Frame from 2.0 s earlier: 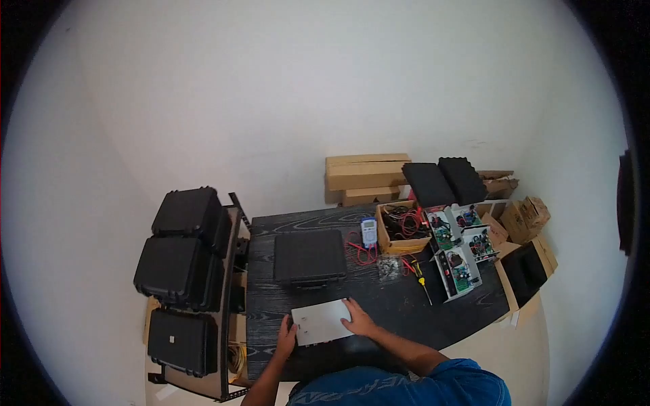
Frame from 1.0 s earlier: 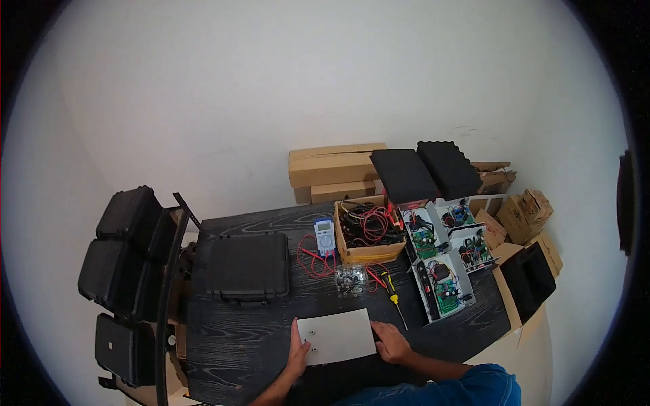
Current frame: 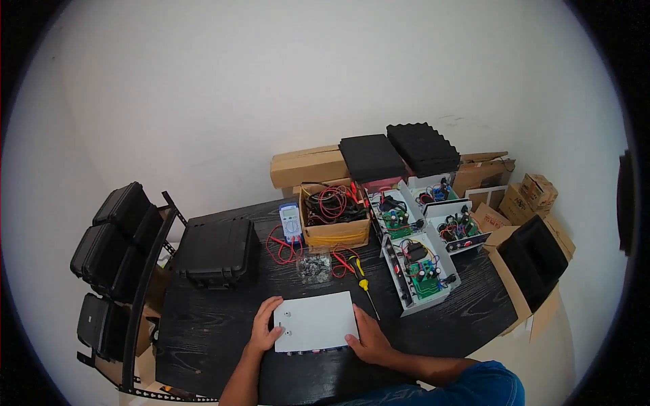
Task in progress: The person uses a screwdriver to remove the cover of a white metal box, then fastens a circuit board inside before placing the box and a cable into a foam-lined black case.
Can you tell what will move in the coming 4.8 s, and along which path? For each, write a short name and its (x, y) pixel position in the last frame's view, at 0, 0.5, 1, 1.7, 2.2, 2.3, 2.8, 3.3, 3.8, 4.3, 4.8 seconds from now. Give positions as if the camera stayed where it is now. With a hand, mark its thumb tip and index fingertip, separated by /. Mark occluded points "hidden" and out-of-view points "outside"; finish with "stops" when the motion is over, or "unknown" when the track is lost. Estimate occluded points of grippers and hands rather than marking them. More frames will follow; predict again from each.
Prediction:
white metal box: (316, 323) (317, 324) (326, 313) (320, 298) (310, 301) (310, 301) (324, 296) stops
yellow and black screwdriver: (364, 283) (364, 283) (364, 283) (364, 283) (359, 274) (359, 279) (362, 257) (341, 281) (338, 279) (329, 290) (331, 280)
left hand: (283, 327)/(281, 301) (305, 340)/(293, 303) (328, 345)/(330, 281) (324, 334)/(298, 271) (314, 328)/(329, 294) (313, 327)/(328, 296) (333, 328)/(344, 303) (334, 325)/(341, 304) (333, 324)/(340, 304) (334, 325)/(339, 306) (329, 326)/(337, 306)
right hand: (346, 336)/(356, 306) (348, 334)/(356, 305) (367, 347)/(367, 307) (345, 338)/(345, 310) (360, 289)/(364, 269) (363, 289)/(365, 265) (364, 266)/(367, 217) (344, 294)/(339, 249) (341, 288)/(332, 246) (335, 300)/(311, 266) (333, 289)/(314, 254)

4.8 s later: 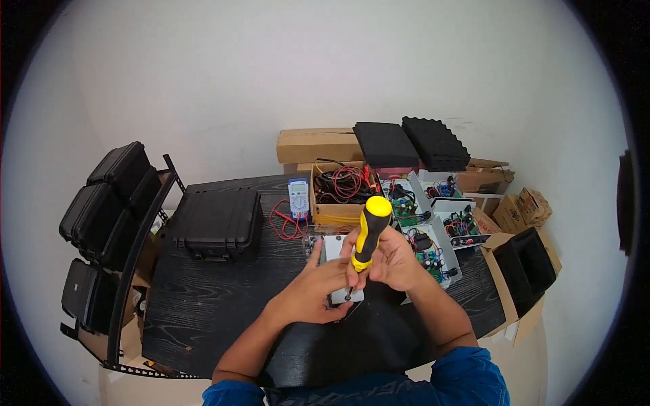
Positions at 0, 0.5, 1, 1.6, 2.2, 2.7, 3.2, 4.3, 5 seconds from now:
yellow and black screwdriver: (362, 257) (371, 259) (365, 267) (366, 262) (369, 261) (367, 262) (367, 256) (360, 193) (357, 194)
left hand: (345, 306)/(356, 286) (359, 302)/(360, 288) (360, 303)/(362, 289) (359, 303)/(365, 288) (359, 304)/(370, 284) (360, 302)/(364, 285) (354, 304)/(360, 288) (359, 306)/(347, 297) (356, 307)/(355, 299)
right hand: (369, 265)/(348, 229) (375, 273)/(355, 245) (373, 270)/(349, 247) (380, 264)/(347, 236) (381, 266)/(351, 242) (370, 277)/(354, 243) (381, 249)/(354, 226) (369, 186)/(365, 161) (357, 193)/(355, 166)

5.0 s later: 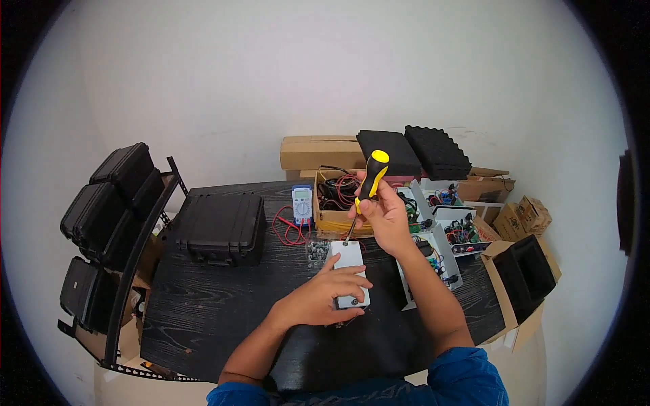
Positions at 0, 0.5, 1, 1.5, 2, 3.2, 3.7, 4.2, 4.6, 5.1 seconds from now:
yellow and black screwdriver: (363, 201) (359, 198) (361, 196) (357, 198) (353, 200) (351, 200) stops
left hand: (359, 312)/(358, 303) (342, 269)/(335, 263) (320, 245)/(315, 239) (366, 259)/(344, 242) stops
right hand: (362, 200)/(360, 173) (362, 196)/(358, 172) (362, 195)/(362, 169) (362, 191)/(354, 170) (354, 200)/(348, 172) (354, 199)/(343, 173) stops

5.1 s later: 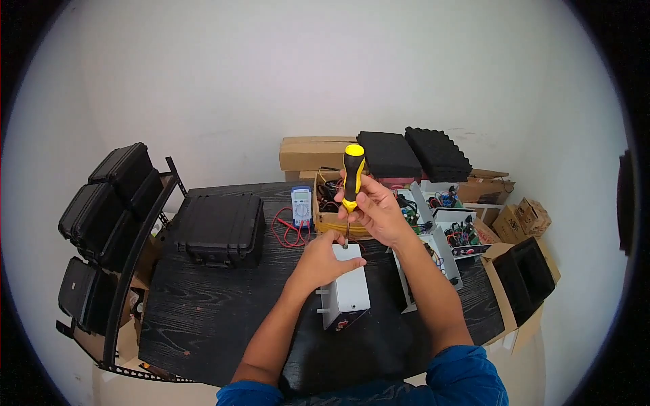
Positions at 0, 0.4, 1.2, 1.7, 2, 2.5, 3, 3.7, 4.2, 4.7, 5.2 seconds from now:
white metal box: (347, 286) (347, 287) (346, 286) (347, 287) (347, 286) (346, 286) (346, 286) (346, 284) (354, 285) (323, 300) (321, 301)
yellow and black screwdriver: (349, 200) (350, 199) (348, 202) (350, 209) (352, 198) (359, 191) (379, 224) (381, 264) (386, 267) (394, 272) (394, 272)
left hand: (363, 264)/(339, 245) (362, 263)/(340, 244) (362, 265)/(340, 244) (362, 263)/(342, 239) (356, 258)/(344, 241) (348, 246)/(343, 241) (319, 251)/(316, 246) (342, 335)/(332, 261) (346, 325)/(345, 265) (328, 328)/(343, 277) (325, 331)/(340, 280)
right hand: (356, 195)/(342, 176) (357, 194)/(342, 175) (354, 203)/(341, 182) (355, 213)/(340, 188) (354, 198)/(344, 173) (368, 184)/(365, 158) (375, 230)/(382, 206) (371, 281)/(377, 261) (355, 289)/(357, 267) (369, 282)/(360, 267) (361, 279)/(356, 264)

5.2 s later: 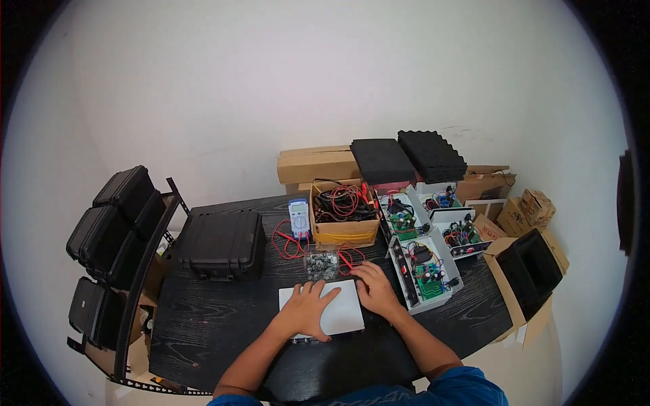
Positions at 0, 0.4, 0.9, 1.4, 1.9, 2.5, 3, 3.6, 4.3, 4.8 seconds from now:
white metal box: (322, 310) (319, 312) (316, 295) (324, 287) stops
yellow and black screwdriver: (364, 280) (364, 280) (364, 280) (364, 280) (364, 280) (346, 255) (274, 267) (265, 273) (254, 280) (250, 281)
left hand: (326, 338)/(337, 288) (318, 292)/(309, 252) (299, 304)/(309, 270) (329, 322)/(341, 293) (336, 315)/(342, 294) (328, 317)/(346, 294) (329, 317)/(341, 292) (332, 317)/(339, 288) (333, 314)/(337, 288) (331, 314)/(335, 295)
right hand: (359, 286)/(353, 272) (324, 339)/(309, 292) (326, 328)/(315, 267) (335, 328)/(336, 252) (350, 273)/(353, 237) (366, 257)/(371, 225) (347, 275)/(346, 228) (335, 278)/(320, 245) (340, 277)/(315, 252) (345, 271)/(321, 262)

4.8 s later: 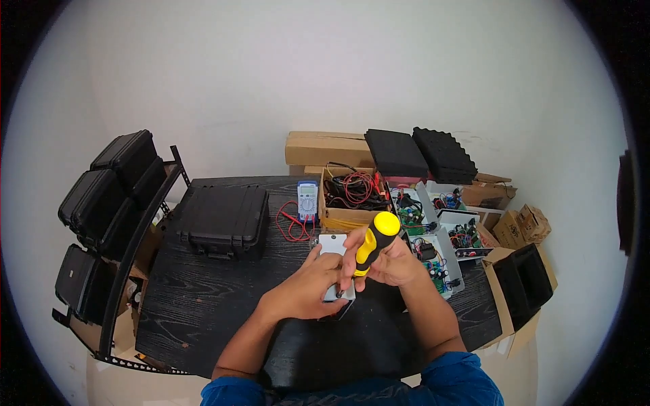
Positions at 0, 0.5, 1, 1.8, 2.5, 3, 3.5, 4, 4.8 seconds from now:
yellow and black screwdriver: (363, 264) (358, 259) (366, 254) (364, 250) (362, 252) (360, 256) (355, 258) (356, 256) (364, 250)
left hand: (343, 303)/(349, 284) (344, 304)/(349, 282) (342, 302)/(341, 289) (344, 303)/(336, 292) (342, 305)/(346, 289) (344, 303)/(344, 286) (343, 305)/(346, 285) (343, 304)/(349, 289) (338, 304)/(345, 293)
right hand: (376, 258)/(350, 247) (370, 258)/(350, 241) (377, 259)/(352, 233) (375, 252)/(360, 220) (377, 256)/(354, 230) (364, 264)/(344, 241) (362, 271)/(339, 243) (365, 262)/(335, 248) (366, 255)/(336, 242)

